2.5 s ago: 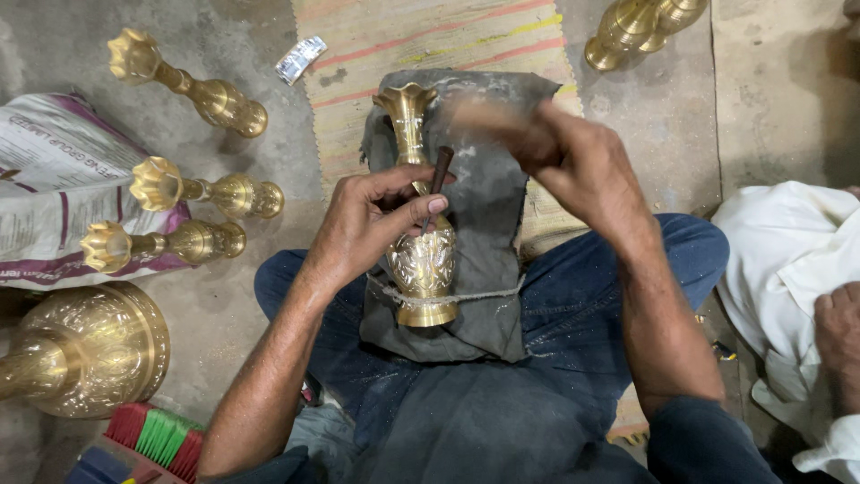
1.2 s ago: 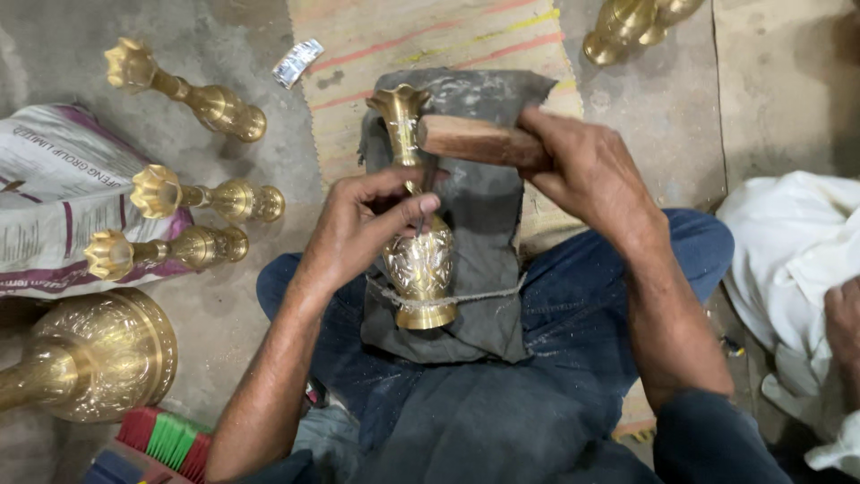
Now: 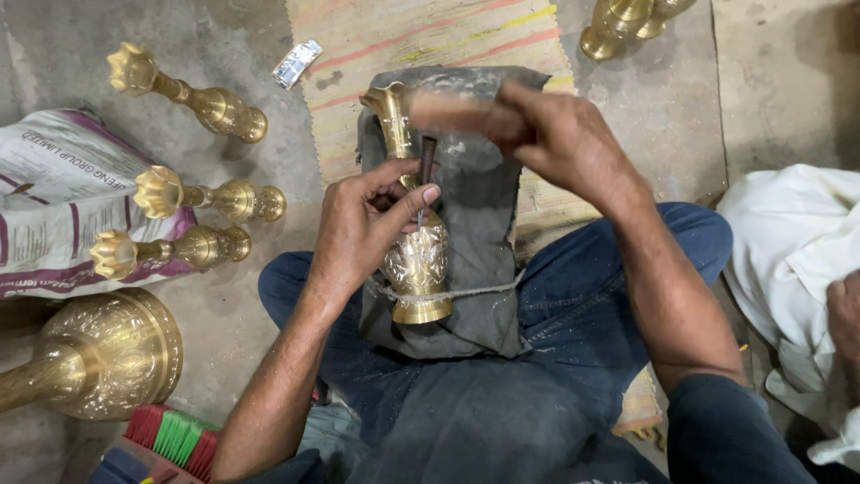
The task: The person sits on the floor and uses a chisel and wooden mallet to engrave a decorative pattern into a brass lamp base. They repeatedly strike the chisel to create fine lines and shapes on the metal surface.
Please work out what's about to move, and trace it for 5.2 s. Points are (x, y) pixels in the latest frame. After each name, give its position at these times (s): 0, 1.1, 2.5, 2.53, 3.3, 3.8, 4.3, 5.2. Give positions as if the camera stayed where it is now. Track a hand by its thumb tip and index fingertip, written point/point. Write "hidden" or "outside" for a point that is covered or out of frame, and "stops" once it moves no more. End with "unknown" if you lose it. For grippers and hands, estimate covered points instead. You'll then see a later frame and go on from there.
wooden mallet stick: (484, 117) (494, 115) (484, 96) (486, 101) (493, 125) (497, 143) (502, 148) (507, 129)
small dark metal chisel: (426, 175) (410, 164) (418, 168) (418, 168) (416, 170) (412, 194) (414, 194) (418, 189)
left hand: (432, 192)/(423, 164) (420, 185)/(412, 152) (423, 190)/(409, 159) (423, 191)/(409, 159) (420, 193)/(407, 162) (422, 214)/(407, 180) (422, 214)/(408, 181) (423, 213)/(414, 178)
right hand: (505, 149)/(509, 109) (518, 136)/(526, 101) (509, 123)/(526, 89) (509, 122)/(528, 88) (509, 140)/(523, 106) (517, 150)/(525, 118) (525, 157)/(539, 133) (523, 139)/(549, 114)

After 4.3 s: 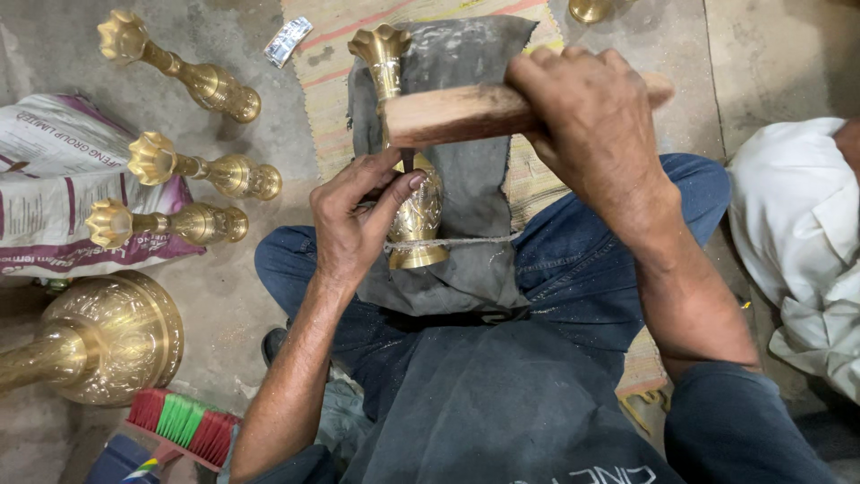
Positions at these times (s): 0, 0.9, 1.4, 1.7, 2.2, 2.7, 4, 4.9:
wooden mallet stick: (494, 109) (498, 85) (495, 111) (499, 83) (495, 72) (495, 83) (484, 110) (483, 112)
right hand: (518, 119)/(530, 90) (515, 96)/(539, 64) (515, 116)/(524, 89) (509, 113)/(536, 80) (517, 117)/(531, 82) (518, 97)/(537, 66) (497, 113)/(517, 74) (503, 117)/(525, 85)

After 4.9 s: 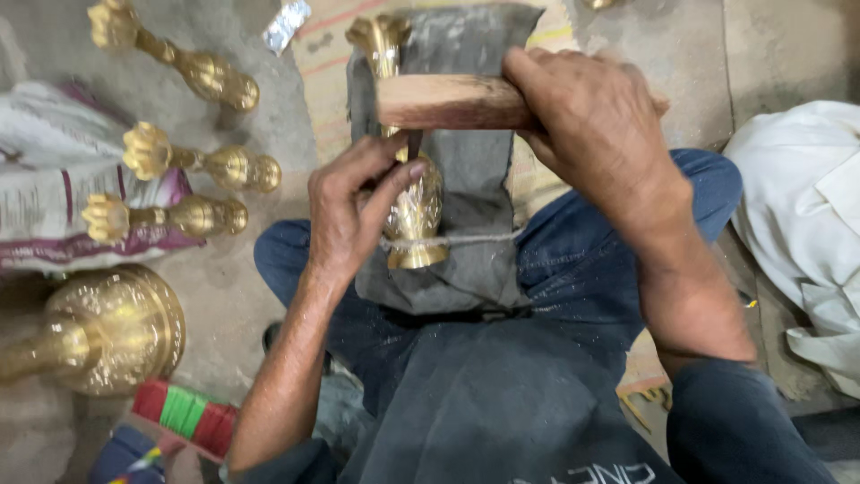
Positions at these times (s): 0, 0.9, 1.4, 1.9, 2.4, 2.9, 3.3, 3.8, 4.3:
wooden mallet stick: (486, 104) (484, 79) (500, 48) (482, 96) (481, 91) (484, 79) (524, 34) (480, 90) (431, 145)
small dark metal chisel: (413, 149) (412, 139) (412, 137) (414, 142) (408, 142) (410, 136) (406, 136) (415, 141) (345, 179)
left hand: (416, 166)/(405, 131) (419, 164)/(408, 128) (420, 164)/(412, 128) (418, 162)/(409, 127) (415, 156)/(403, 124) (419, 159)/(410, 124) (415, 159)/(404, 124) (422, 161)/(411, 135) (358, 188)/(355, 171)
right hand: (508, 108)/(531, 75) (509, 91)/(520, 58) (508, 95)/(520, 57) (507, 101)/(527, 60) (495, 80)/(516, 56) (517, 90)/(522, 60) (499, 91)/(516, 69) (508, 104)/(521, 58) (424, 210)/(448, 125)

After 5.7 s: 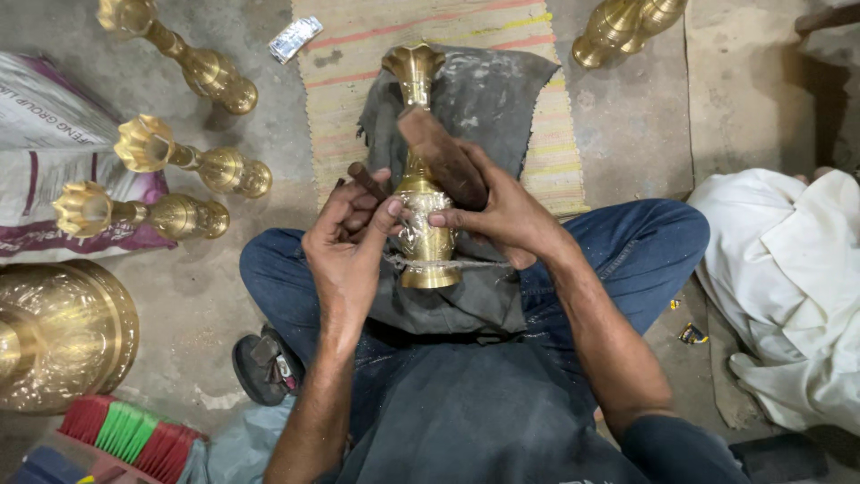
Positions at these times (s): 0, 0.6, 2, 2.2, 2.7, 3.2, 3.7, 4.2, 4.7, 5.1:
wooden mallet stick: (451, 169) (490, 151) (548, 95) (506, 144) (522, 97) (507, 127) (502, 135) (506, 131) (534, 105) (513, 122)
small dark metal chisel: (370, 184) (414, 179) (421, 182) (416, 189) (422, 178) (421, 181) (420, 181) (424, 177) stops
engraved brass vase-shaped lamp base: (425, 199) (442, 207) stops
left hand: (395, 202)/(383, 173) (429, 202)/(417, 164) (427, 207)/(417, 171) (425, 206)/(413, 172) (429, 207)/(415, 170) stops
right hand: (435, 219)/(450, 138) (495, 192)/(507, 144) (514, 140)/(547, 99) (519, 149)/(534, 117) (531, 153)/(538, 120) (521, 148)/(540, 112) (523, 150)/(536, 113) (519, 151)/(542, 121) (530, 150)/(547, 119) (524, 152)/(550, 122)

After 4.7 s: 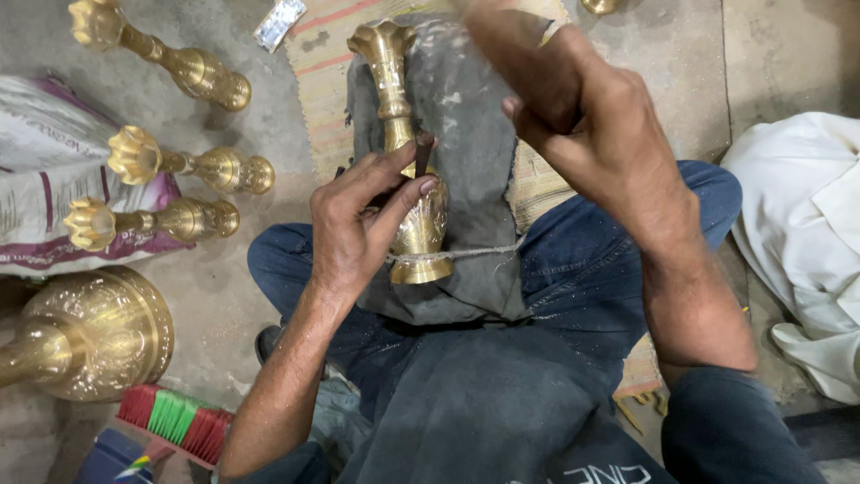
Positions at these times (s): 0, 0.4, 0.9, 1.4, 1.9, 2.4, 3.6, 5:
wooden mallet stick: (531, 67) (509, 89) (500, 97) (500, 106) (508, 81) (498, 75) (505, 110) (475, 123)
small dark metal chisel: (422, 159) (425, 159) (410, 156) (417, 162) (424, 159) (426, 158) (418, 160) (409, 174)
right hand: (531, 119)/(546, 82) (524, 122)/(549, 86) (525, 124)/(537, 84) (525, 116)/(537, 79) (526, 122)/(549, 81) (528, 120)/(545, 82) (523, 116)/(544, 70) (474, 189)/(486, 130)

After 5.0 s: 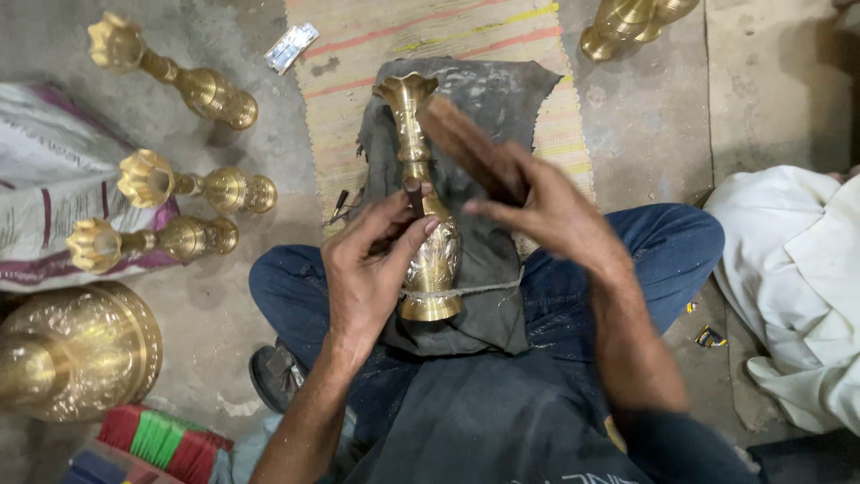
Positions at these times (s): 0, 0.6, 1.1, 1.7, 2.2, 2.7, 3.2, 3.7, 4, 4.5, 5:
wooden mallet stick: (478, 155) (516, 53) (466, 126) (482, 127) (526, 80) (483, 148) (465, 126) (502, 60) (462, 75) (452, 128) (455, 106)
small dark metal chisel: (417, 203) (411, 203) (410, 201) (411, 199) (421, 195) (419, 197) (402, 176) (409, 180) (406, 178) (409, 180) (412, 181)
left hand: (429, 225)/(412, 190) (429, 225)/(406, 197) (426, 224)/(402, 192) (429, 224)/(408, 195) (432, 222)/(414, 186) (427, 220)/(410, 188) (420, 201)/(413, 169) stops
right hand: (475, 217)/(488, 161) (503, 121)/(516, 74) (510, 146)/(513, 100) (513, 152)/(519, 110) (498, 146)/(522, 120) (510, 161)/(521, 121) (494, 151)/(488, 109) (475, 117)/(480, 81) (482, 136)/(473, 94) (474, 139)/(480, 107) (483, 138)/(487, 108)

